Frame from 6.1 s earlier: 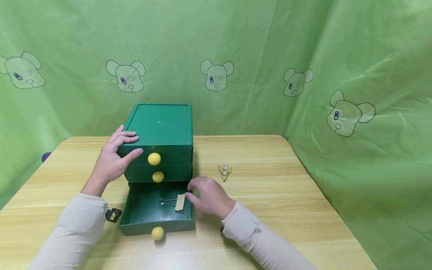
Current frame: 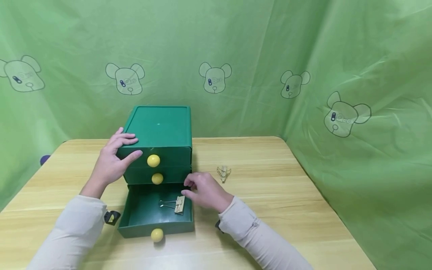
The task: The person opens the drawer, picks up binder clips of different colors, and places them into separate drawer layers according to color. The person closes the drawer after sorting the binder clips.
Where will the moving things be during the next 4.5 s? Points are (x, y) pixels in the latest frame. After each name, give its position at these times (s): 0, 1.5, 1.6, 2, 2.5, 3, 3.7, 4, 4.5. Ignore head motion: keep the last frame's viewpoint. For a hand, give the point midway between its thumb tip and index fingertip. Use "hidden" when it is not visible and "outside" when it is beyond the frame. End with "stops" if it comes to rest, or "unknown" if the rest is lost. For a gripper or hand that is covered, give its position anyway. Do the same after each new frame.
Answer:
large gold binder clip: (223, 173) (223, 173) (223, 172) (225, 172) (224, 172) (219, 176) (210, 182) (204, 186) (196, 188)
right hand: (195, 189) (232, 167) (232, 169) (233, 172) (229, 173) (224, 178) (215, 183) (208, 186) (200, 187)

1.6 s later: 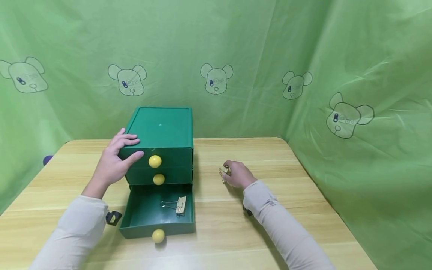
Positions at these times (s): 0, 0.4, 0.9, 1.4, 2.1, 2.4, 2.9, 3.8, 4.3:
large gold binder clip: (225, 173) (226, 172) (225, 173) (220, 177) (211, 183) (205, 187) (198, 189) (183, 192) (181, 193)
right hand: (234, 170) (234, 173) (231, 174) (226, 179) (216, 184) (209, 187) (201, 188) (190, 191) (188, 193)

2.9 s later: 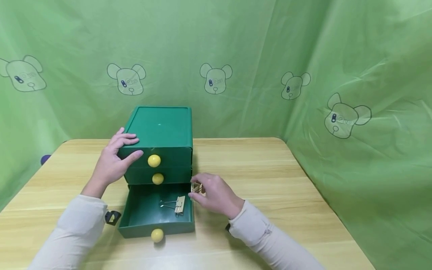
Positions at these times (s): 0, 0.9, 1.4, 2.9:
large gold binder clip: (197, 188) (183, 191) (180, 193) (175, 212)
left hand: (152, 146) (152, 147) (153, 146) (140, 200)
right hand: (201, 187) (189, 191) (187, 193) (202, 196)

